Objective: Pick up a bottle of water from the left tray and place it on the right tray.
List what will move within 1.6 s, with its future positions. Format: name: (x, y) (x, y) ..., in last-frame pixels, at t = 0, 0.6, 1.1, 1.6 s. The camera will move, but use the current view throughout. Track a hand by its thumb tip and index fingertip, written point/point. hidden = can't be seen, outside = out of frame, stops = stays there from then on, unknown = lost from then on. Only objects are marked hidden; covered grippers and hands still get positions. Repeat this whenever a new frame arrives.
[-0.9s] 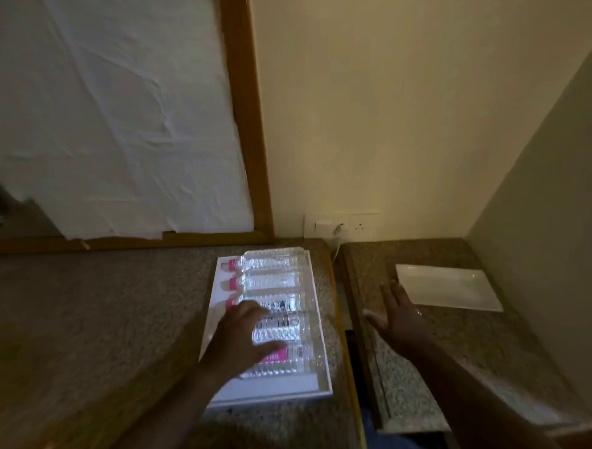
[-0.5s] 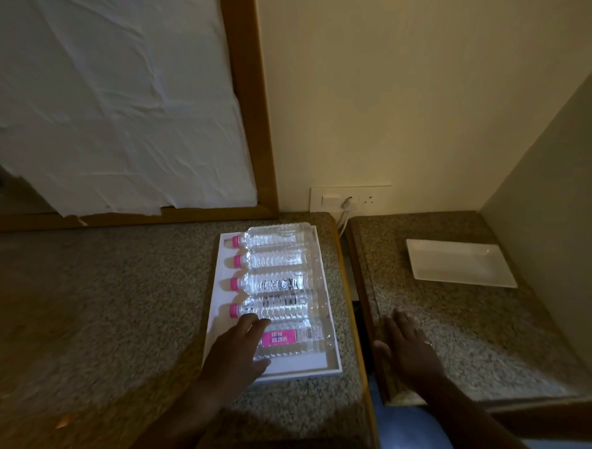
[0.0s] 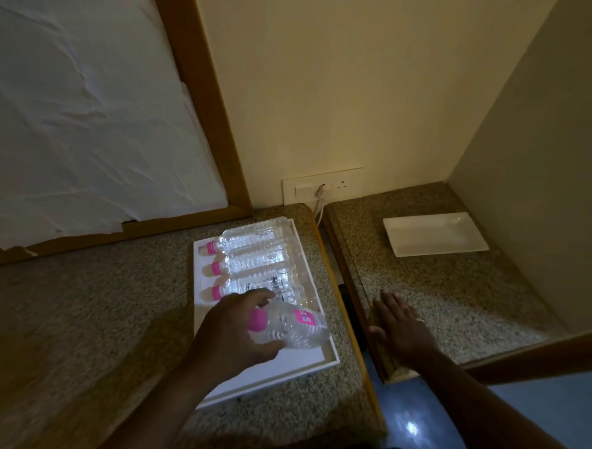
clear water bottle with pink cap: (289, 326) (362, 275) (488, 195) (486, 207)
left hand: (286, 349)/(275, 296) (382, 293)/(354, 255) (501, 209)/(478, 182) (501, 221)/(474, 192)
right hand: (372, 325)/(378, 298) (425, 310)/(433, 292) (451, 298)/(458, 276) (450, 299)/(458, 276)

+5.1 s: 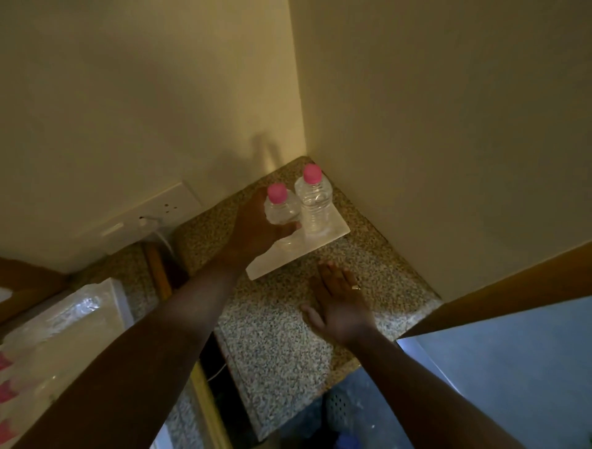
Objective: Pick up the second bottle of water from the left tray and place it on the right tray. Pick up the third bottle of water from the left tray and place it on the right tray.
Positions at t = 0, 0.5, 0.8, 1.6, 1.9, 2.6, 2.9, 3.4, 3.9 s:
clear water bottle with pink cap: (20, 421) (20, 421) (20, 421) (48, 414) outside (0, 417) (12, 361) (220, 244) (243, 226)
left hand: (300, 225)/(281, 194) (283, 245)/(244, 197) (168, 362)/(138, 331) (69, 438)/(44, 397) outside (70, 382)/(30, 355) (87, 332)/(32, 308) (254, 251)/(230, 216) (270, 239)/(247, 205)
right hand: (305, 304)/(315, 278) (305, 305)/(316, 276) (267, 335)/(281, 309) (234, 356)/(244, 327) (234, 357)/(243, 325) (239, 354)/(248, 324) (269, 332)/(283, 305) (274, 326)/(286, 298) (277, 325)/(288, 297)

